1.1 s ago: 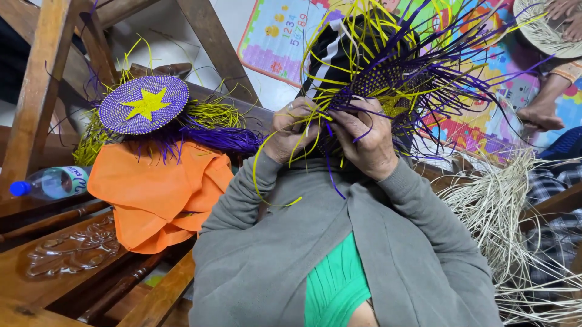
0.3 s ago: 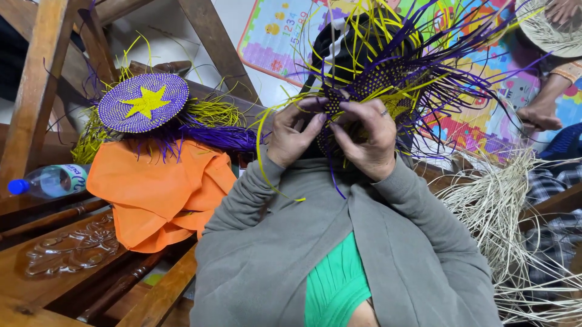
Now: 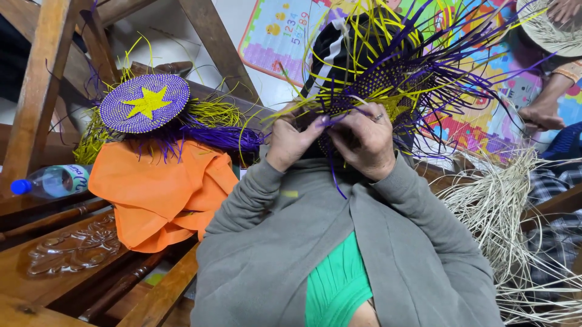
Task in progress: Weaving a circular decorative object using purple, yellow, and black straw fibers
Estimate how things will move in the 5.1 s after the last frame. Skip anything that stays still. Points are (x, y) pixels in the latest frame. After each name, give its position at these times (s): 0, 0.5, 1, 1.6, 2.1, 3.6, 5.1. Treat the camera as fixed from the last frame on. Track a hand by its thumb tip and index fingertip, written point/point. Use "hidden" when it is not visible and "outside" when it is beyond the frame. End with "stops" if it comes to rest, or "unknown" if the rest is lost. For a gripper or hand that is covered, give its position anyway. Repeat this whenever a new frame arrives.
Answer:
left hand: (326, 115)/(321, 104) (329, 122)/(327, 115) (324, 116)/(330, 109) (327, 115)/(326, 108) (333, 107)/(326, 116) (310, 110)/(316, 114) (323, 113)/(324, 111)
right hand: (330, 128)/(334, 120) (336, 120)/(331, 110) (334, 119)/(335, 109) (331, 123)/(336, 124) (316, 141)/(319, 130) (321, 139)/(323, 135) (321, 119)/(323, 119)

